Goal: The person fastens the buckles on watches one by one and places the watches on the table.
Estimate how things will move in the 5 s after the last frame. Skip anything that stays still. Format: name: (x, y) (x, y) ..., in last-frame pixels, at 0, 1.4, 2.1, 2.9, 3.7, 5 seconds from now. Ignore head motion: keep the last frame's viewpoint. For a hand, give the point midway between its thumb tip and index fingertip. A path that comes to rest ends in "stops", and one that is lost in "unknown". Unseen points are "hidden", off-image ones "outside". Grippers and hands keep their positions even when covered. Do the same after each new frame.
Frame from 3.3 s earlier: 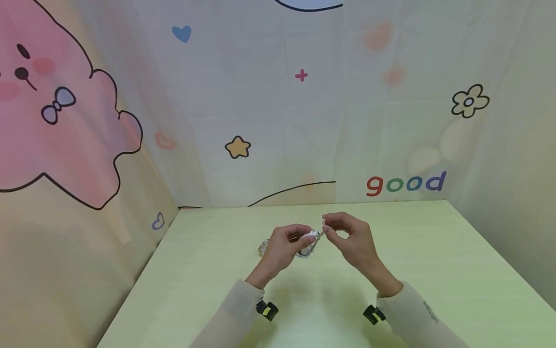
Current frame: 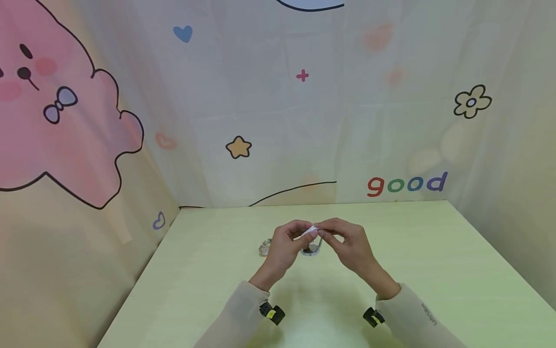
white-strap wristwatch: (312, 241) (319, 238) stops
left hand: (316, 227) (316, 228) (319, 245) (314, 232) (319, 234) (319, 230)
right hand: (317, 227) (324, 226) (328, 224) (323, 230) stops

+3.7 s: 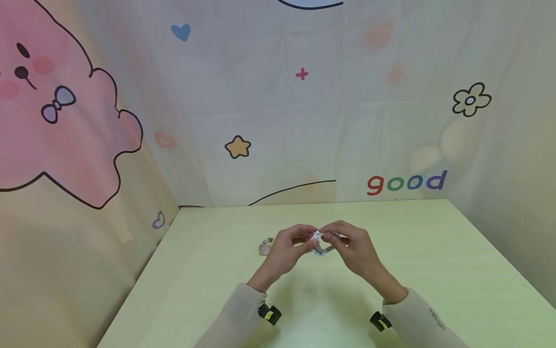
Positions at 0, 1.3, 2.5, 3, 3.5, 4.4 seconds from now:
white-strap wristwatch: (321, 243) (321, 240) (324, 235) (328, 227) (339, 222) (347, 226)
left hand: (318, 233) (318, 229) (316, 225) (321, 217) (331, 214) (339, 218)
right hand: (322, 232) (324, 229) (331, 224) (335, 214) (344, 211) (352, 215)

